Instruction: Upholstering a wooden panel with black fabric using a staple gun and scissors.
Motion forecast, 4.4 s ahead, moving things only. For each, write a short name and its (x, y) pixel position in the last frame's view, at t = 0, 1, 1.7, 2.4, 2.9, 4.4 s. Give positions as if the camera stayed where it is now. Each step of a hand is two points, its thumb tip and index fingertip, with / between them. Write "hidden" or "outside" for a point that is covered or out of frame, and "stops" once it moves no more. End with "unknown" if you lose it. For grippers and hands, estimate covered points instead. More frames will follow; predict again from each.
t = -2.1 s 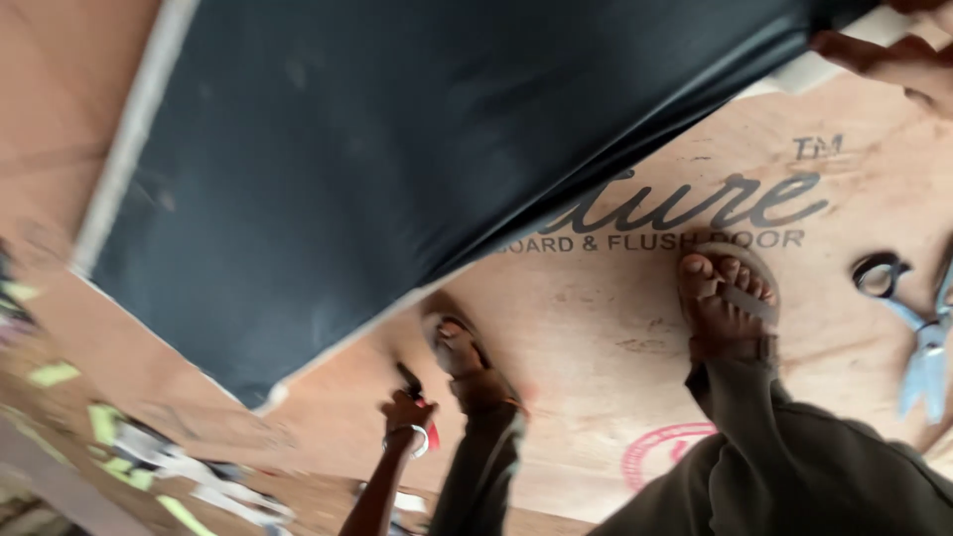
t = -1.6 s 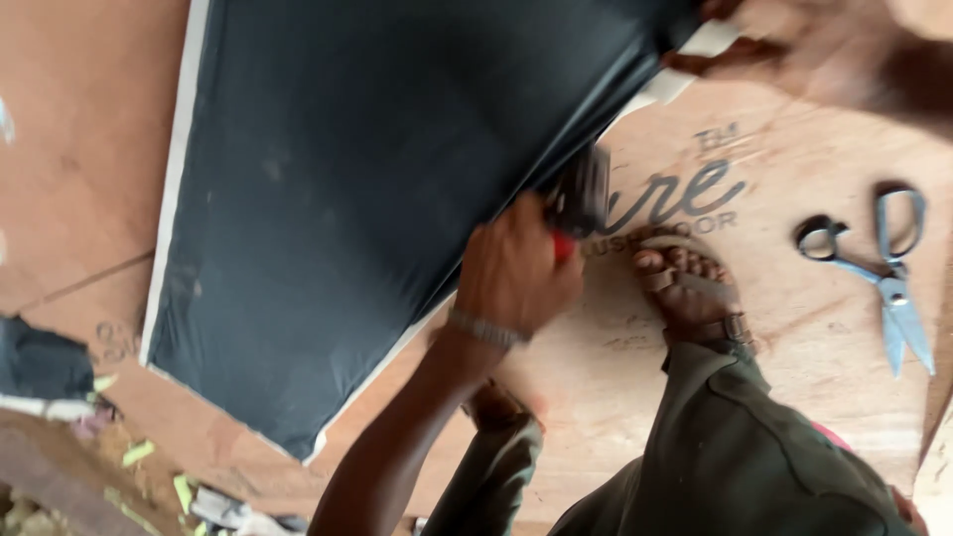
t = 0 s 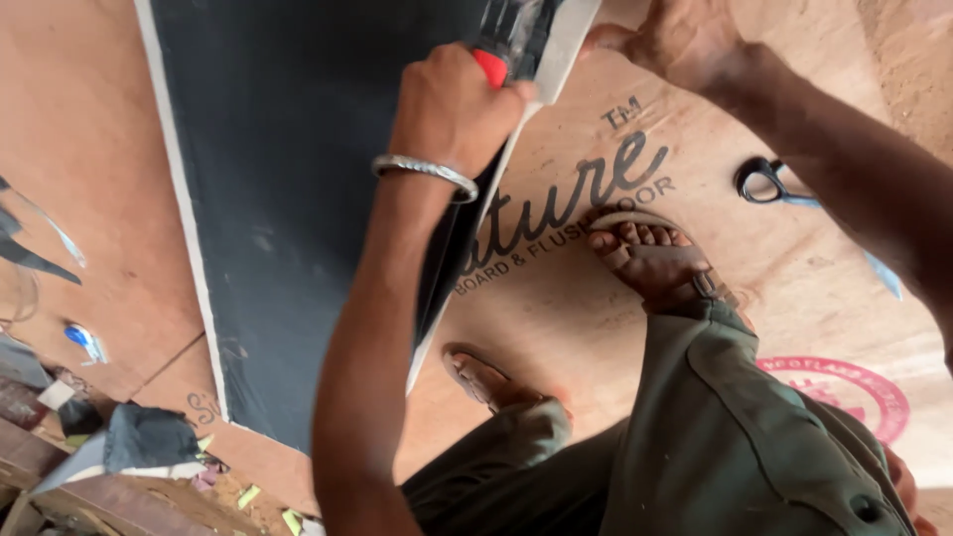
staple gun with red handle: (509, 42) (463, 246) (489, 172) (517, 130) (448, 264) (419, 353)
left hand: (521, 86)/(493, 96) (482, 270)/(456, 278) (492, 203)/(471, 202) (515, 157)/(497, 157) (467, 293)/(441, 288) (435, 376)/(422, 379)
right hand: (598, 56)/outside (498, 67)/(471, 23) (519, 123)/(504, 121) unknown

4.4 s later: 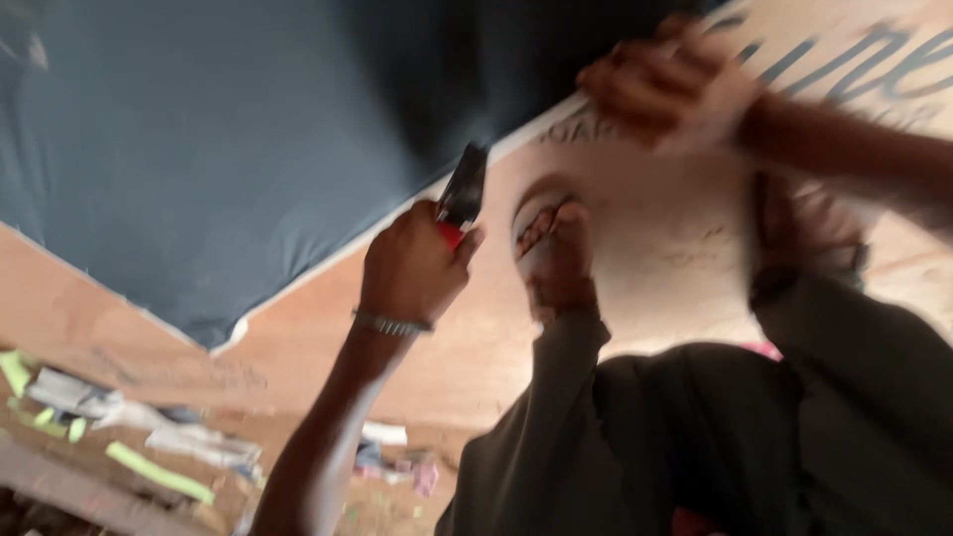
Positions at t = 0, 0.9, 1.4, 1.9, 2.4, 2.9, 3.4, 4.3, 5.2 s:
staple gun with red handle: (460, 194) (550, 124) (445, 223) (403, 241) (535, 251) (655, 319) (621, 317) hidden outside
left hand: (477, 236)/(441, 233) (555, 161)/(519, 132) (468, 253)/(436, 238) (425, 256)/(399, 249) (529, 282)/(519, 250) (692, 327)/(710, 290) (552, 469)/(591, 401) unknown
right hand: (597, 102)/(586, 78) outside outside (736, 29)/(721, 33) (655, 170)/(629, 160) (737, 251)/(700, 255) (832, 143)/(788, 140) unknown

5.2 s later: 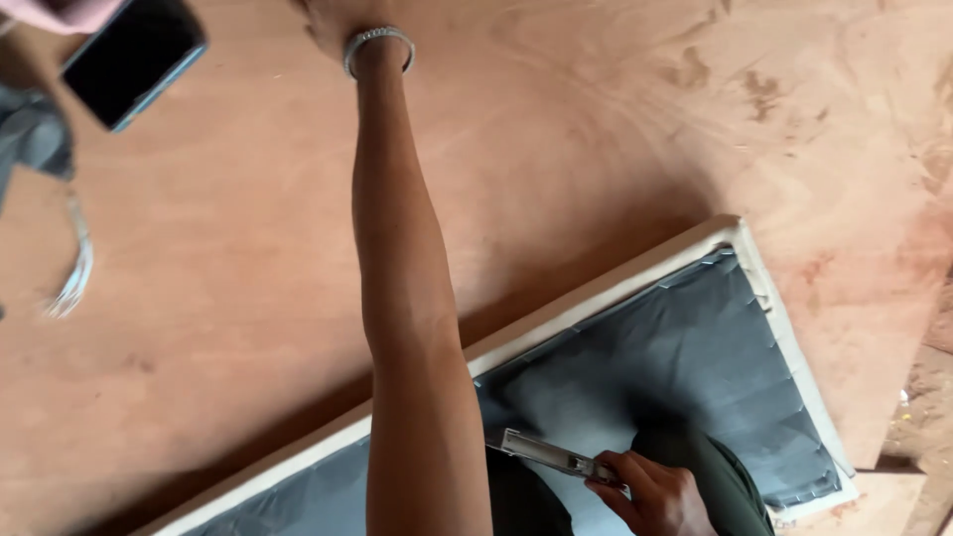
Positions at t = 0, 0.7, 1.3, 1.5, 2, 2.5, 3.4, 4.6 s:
staple gun with red handle: (563, 459) (571, 487) outside outside outside outside outside (660, 429)
left hand: outside/(382, 16) (536, 486)/(528, 488) outside outside outside outside outside (672, 448)/(641, 447)
right hand: (599, 476)/(609, 452) (602, 496)/(618, 476) outside outside outside outside outside (709, 481)/(721, 451)

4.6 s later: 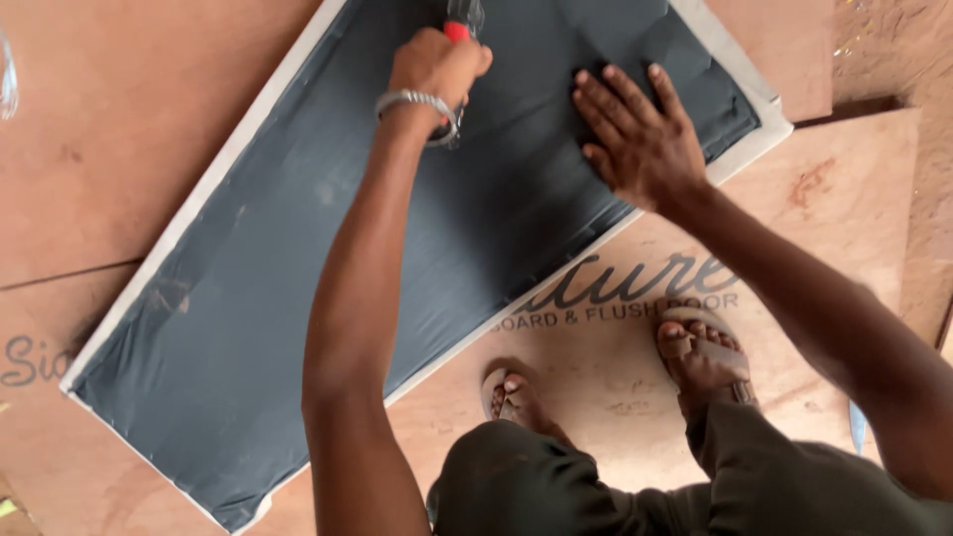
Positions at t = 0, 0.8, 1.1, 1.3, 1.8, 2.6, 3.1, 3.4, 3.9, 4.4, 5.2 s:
staple gun with red handle: (460, 33) (544, 88) (592, 146) (595, 169) (505, 270) (316, 220) (279, 258) (285, 306) (251, 298) (320, 382) (276, 404)
left hand: (485, 60)/(466, 87) (533, 122)/(515, 126) (584, 180)/(558, 167) (598, 197)/(568, 183) (520, 287)/(490, 279) (346, 237)/(333, 250) (305, 274)/(292, 286) (305, 313)/(293, 328) (265, 316)/(259, 323) (339, 398)/(329, 406) (291, 398)/(300, 416)
right hand: (587, 147)/(581, 89) (594, 233)/(603, 173) (608, 252)/(613, 201) (645, 253)/(638, 223) (670, 209)/(656, 196) (539, 220)/(539, 165) (515, 227)/(521, 172) (502, 229)/(517, 171) (504, 235)/(524, 174) (503, 249)/(523, 183) (397, 326)/(374, 282)

